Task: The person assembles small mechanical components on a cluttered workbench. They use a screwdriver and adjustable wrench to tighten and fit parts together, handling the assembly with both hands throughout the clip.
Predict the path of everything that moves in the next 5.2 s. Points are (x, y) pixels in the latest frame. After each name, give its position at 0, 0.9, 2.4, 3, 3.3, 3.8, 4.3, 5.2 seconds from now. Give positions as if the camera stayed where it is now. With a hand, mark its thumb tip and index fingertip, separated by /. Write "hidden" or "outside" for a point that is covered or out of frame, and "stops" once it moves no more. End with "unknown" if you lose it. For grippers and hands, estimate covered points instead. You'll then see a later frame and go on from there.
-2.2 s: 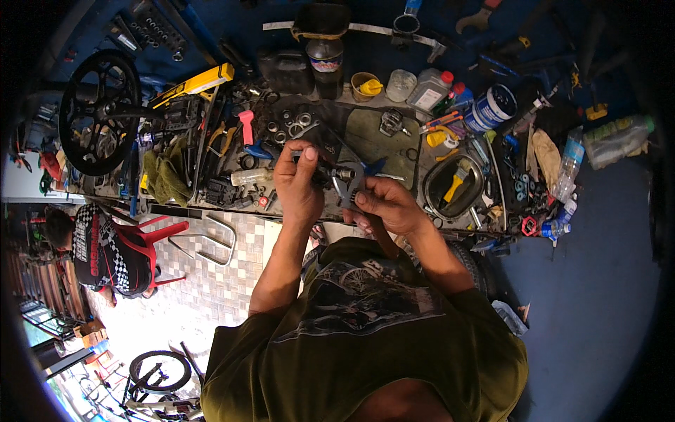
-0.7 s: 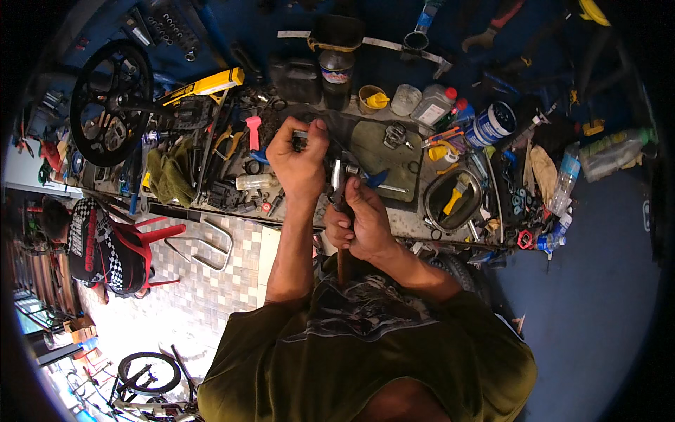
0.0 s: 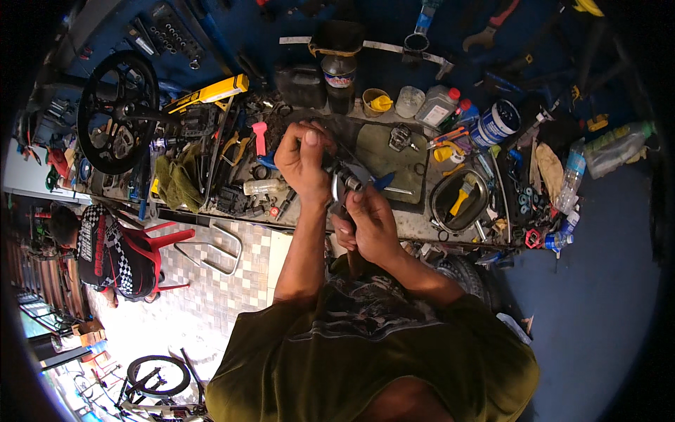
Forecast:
metal clipless bicycle pedal: (320, 154) (324, 166) (323, 164) (283, 166) (299, 189) (277, 189) (296, 181) (315, 218)
adjustable wrench with reddish-brown handle: (347, 219) (360, 222) (358, 221) (371, 214) (360, 143) (353, 138) stops
left hand: (310, 127)/(320, 142) (311, 135)/(334, 160) (308, 140)/(328, 155) (257, 143)/(279, 152) (281, 167)/(287, 166) (284, 180)/(274, 174) (310, 185)/(303, 170) (328, 203)/(325, 189)
right hand: (351, 192)/(340, 200) (351, 205)/(344, 197) (347, 196)/(344, 201) (358, 200)/(351, 197) (353, 146)/(349, 124) (312, 141)/(320, 156) (326, 197)/(332, 184) (347, 223)/(354, 210)

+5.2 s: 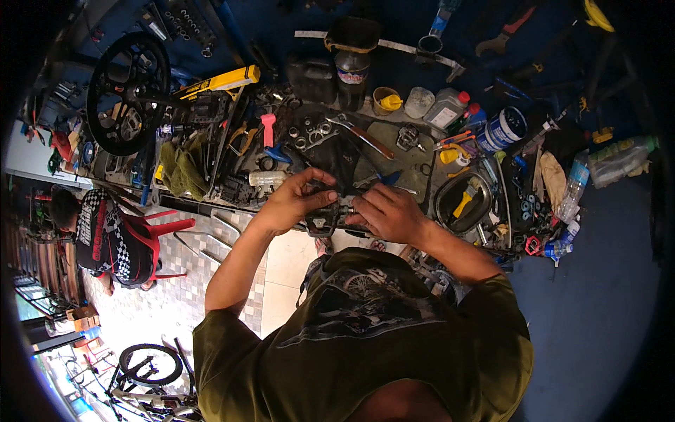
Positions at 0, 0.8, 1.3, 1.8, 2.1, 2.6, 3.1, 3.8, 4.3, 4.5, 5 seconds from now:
metal clipless bicycle pedal: (322, 211) (337, 204) (345, 200) (345, 203) (352, 199) (353, 216) (356, 234) (352, 226) (356, 226) (349, 222) (336, 202)
left hand: (336, 196)/(333, 183) (342, 200)/(349, 189) (341, 190)/(346, 189) (342, 181)/(349, 184) (345, 213)/(356, 192) (354, 227)/(354, 197) (344, 229)/(355, 224) (343, 215)/(350, 224) (364, 241)/(361, 200) (352, 207)/(355, 216) (346, 194)/(342, 197)
right hand: (353, 217)/(361, 205) (372, 201)/(375, 206) (377, 202)/(381, 200) (379, 201)/(384, 197) (384, 200)/(385, 198) (379, 214)/(382, 217) (380, 228)/(380, 235) (382, 222)/(382, 232) (387, 214)/(385, 230) (371, 231)/(378, 223) (375, 223)/(378, 209)

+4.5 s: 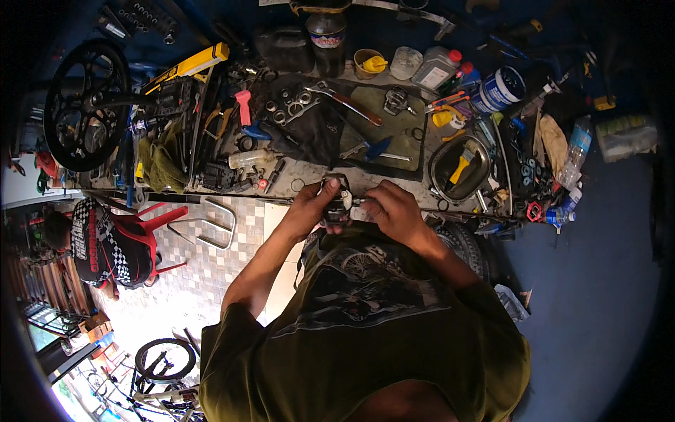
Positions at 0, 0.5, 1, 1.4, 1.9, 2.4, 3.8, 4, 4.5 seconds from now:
metal clipless bicycle pedal: (336, 199) (320, 179) (324, 182) (323, 183) (324, 182) (323, 178) (344, 191) stops
left hand: (338, 183)/(343, 192) (329, 170)/(327, 172) (338, 179)/(331, 176) (341, 185)/(331, 172) (339, 184)/(333, 174) (337, 176)/(332, 172) (354, 201)/(346, 164) (340, 199)/(353, 175) (340, 211)/(347, 166)
right hand: (361, 207)/(368, 198) (365, 199)/(367, 183) (363, 201)/(363, 196) (363, 201)/(366, 211) (366, 194)/(369, 209) (358, 199)/(363, 185) (374, 170)/(370, 192) (379, 168)/(373, 191) (379, 174)/(384, 191)

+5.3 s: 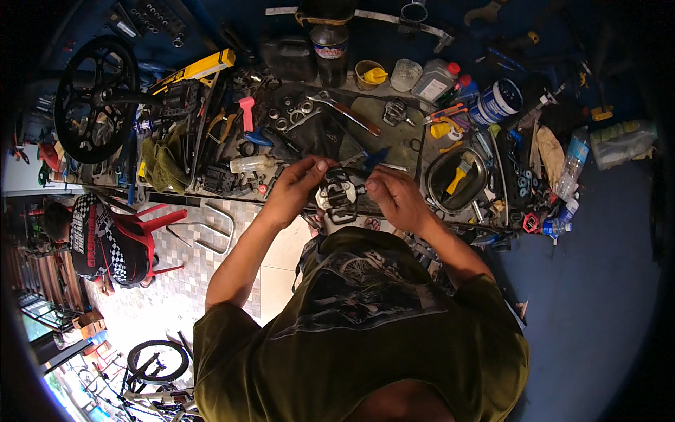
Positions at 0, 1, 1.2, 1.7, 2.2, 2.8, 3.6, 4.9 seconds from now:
metal clipless bicycle pedal: (339, 195) (341, 181) (337, 194) (339, 194) (341, 191) (322, 169) (320, 162) (257, 200)
left hand: (330, 173)/(337, 169) (345, 180)/(346, 165) (339, 166)/(346, 168) (335, 167)/(341, 180) (335, 163)/(342, 170) (346, 164)/(336, 165) (341, 153)/(329, 161) (263, 194)/(265, 189)
right hand: (371, 183)/(376, 188) (382, 167)/(383, 179) (368, 183)/(374, 185) (371, 180)/(378, 180) (370, 178)/(380, 177) (362, 180)/(366, 187) (363, 169)/(368, 177) (389, 124)/(403, 94)

